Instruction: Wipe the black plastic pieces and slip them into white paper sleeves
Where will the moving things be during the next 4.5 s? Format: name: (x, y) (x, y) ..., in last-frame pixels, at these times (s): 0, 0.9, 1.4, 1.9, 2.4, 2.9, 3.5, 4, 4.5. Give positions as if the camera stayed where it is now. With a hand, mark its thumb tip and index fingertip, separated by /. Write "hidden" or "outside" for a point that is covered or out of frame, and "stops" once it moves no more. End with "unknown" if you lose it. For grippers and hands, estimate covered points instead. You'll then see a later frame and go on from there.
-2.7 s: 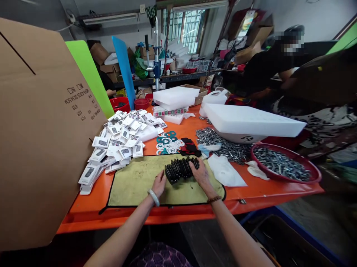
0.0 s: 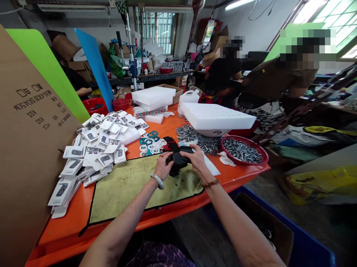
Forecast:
white and blue wiping cloth: (190, 144) (190, 144) (170, 163) (150, 183) (156, 209) (196, 176) (190, 172) hidden hidden
black plastic piece: (178, 159) (152, 181) (153, 187) (143, 201) (109, 202) (106, 204) stops
black plastic piece: hidden hidden hidden hidden hidden hidden (178, 159) (170, 181) hidden
left hand: (173, 162)/(174, 153) (151, 173)/(154, 174) (144, 175)/(156, 180) (135, 190)/(145, 191) (103, 195)/(105, 195) (137, 181)/(137, 173) (176, 166)/(173, 154) (158, 169)/(169, 170) (135, 188)/(146, 190)
right hand: (180, 152)/(189, 145) (190, 145)/(188, 142) unknown

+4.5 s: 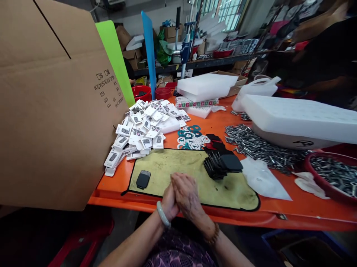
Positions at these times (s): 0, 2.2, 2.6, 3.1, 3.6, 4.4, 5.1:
white and blue wiping cloth: hidden hidden (237, 214) (256, 191) (250, 186) (216, 202) (192, 210)
black plastic piece: hidden hidden (179, 182) (173, 179) stops
black plastic piece: hidden hidden hidden (229, 159) (251, 158) (203, 193) (182, 181)
left hand: (177, 175)/(187, 182) (187, 183)/(192, 189) (175, 175)/(176, 172) (207, 170)/(208, 158) (225, 167)/(225, 157) (200, 183)/(201, 190) (162, 181)/(164, 173)
right hand: (175, 181)/(170, 179) (187, 184)/(183, 183) (221, 175)/(224, 180) (222, 162)/(232, 159) (249, 162)/(259, 165) (210, 176)/(207, 177) (182, 189)/(185, 178)

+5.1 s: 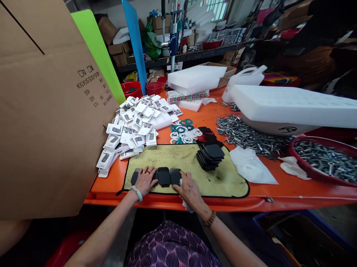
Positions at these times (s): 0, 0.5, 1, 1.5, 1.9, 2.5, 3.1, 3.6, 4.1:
white and blue wiping cloth: (186, 203) (186, 206) (177, 203) (181, 203) (182, 202) (231, 169) (232, 197) (207, 201) (235, 203)
black plastic piece: (163, 176) (163, 176) (159, 179) (154, 179) (153, 178) (164, 179) stops
black plastic piece: (175, 177) (176, 178) (176, 176) (167, 180) (166, 181) (183, 182) stops
black plastic piece: hidden hidden hidden hidden hidden (216, 150) (216, 176) (201, 197) (145, 160)
left hand: (156, 178)/(158, 169) (152, 178)/(154, 170) (157, 185)/(156, 170) (155, 187)/(154, 173) (149, 186)/(150, 172) (208, 166)/(207, 149) (198, 164)/(210, 167) (202, 188)/(204, 195) (145, 154)/(146, 154)
right hand: (176, 184)/(178, 173) (175, 185)/(179, 177) (161, 188)/(160, 172) (167, 189)/(165, 178) (166, 186)/(163, 176) (208, 150)/(216, 151) (224, 169)/(222, 173) (203, 174)/(199, 174) (227, 173)/(228, 176)

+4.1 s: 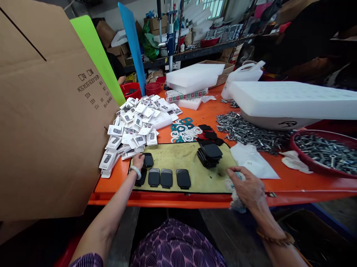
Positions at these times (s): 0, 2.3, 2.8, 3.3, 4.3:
white and blue wiping cloth: (237, 198) (237, 201) (198, 195) (219, 201) (180, 182)
black plastic piece: hidden hidden (183, 177) (166, 162) (154, 157)
black plastic piece: hidden (225, 172) (212, 174) (202, 176) (169, 157)
right hand: (228, 169)/(229, 172) (224, 176)/(229, 179) (195, 173)/(193, 171) (207, 172)/(210, 177) (166, 162)/(172, 155)

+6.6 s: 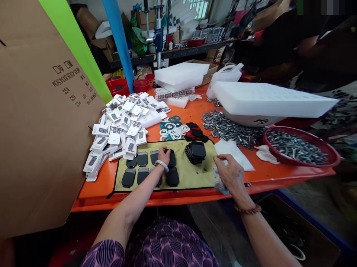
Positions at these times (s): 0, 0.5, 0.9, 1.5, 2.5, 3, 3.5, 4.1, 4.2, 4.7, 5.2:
stack of black plastic pieces: (195, 153) (195, 153) (195, 153) (195, 153) (195, 154) (202, 152) (209, 150) stops
white and blue wiping cloth: (220, 182) (207, 170) (208, 166) (197, 200) (217, 176) (226, 193) (193, 171) (219, 155) (219, 136) (217, 132) (217, 132)
black plastic piece: hidden (198, 146) (208, 149) (189, 176) stops
black plastic piece: hidden hidden hidden hidden (217, 153) (227, 170) (184, 154) (180, 156) stops
left hand: (170, 150)/(169, 148) (190, 160)/(194, 148) (189, 162)/(197, 149) (179, 154)/(187, 147) (192, 155)/(187, 149) unknown
right hand: (215, 156)/(217, 157) (194, 150)/(202, 147) (209, 148)/(215, 148) (192, 177)/(193, 176) (215, 155)/(219, 157) (230, 173)/(230, 176) (186, 155)/(188, 156) (214, 135)/(215, 139) (222, 120)/(224, 121) (235, 150)/(233, 152) (232, 154)/(232, 158)

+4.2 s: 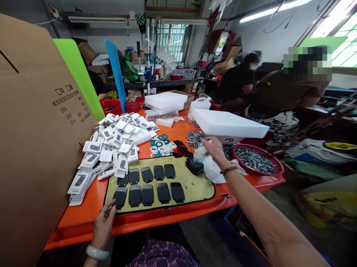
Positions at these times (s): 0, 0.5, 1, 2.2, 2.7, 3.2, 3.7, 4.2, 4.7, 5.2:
black plastic piece: (120, 197) (120, 197) (120, 197) (120, 197) (120, 197) (120, 197) (118, 200) (115, 197) (124, 211) (123, 207)
white paper sleeve: hidden (214, 170) (212, 171) (135, 226) (127, 233) (107, 234) (101, 237) (104, 234) (120, 243) (119, 240)
left hand: (117, 206)/(115, 201) (117, 207)/(114, 203) (125, 211)/(124, 206) (133, 210)/(131, 213) (127, 223)/(127, 225) (101, 234)/(102, 243) (99, 232)/(100, 238) (103, 230)/(105, 233) (117, 225)/(116, 230) (114, 215)/(113, 218)
right hand: (201, 140)/(202, 141) (213, 165)/(212, 167) (212, 169)/(213, 173) (137, 209)/(140, 210) (131, 215)/(137, 223) (117, 202)/(120, 191) (115, 204)/(120, 189) (114, 197)/(120, 191) (120, 216)/(121, 208) (125, 218)/(127, 211)

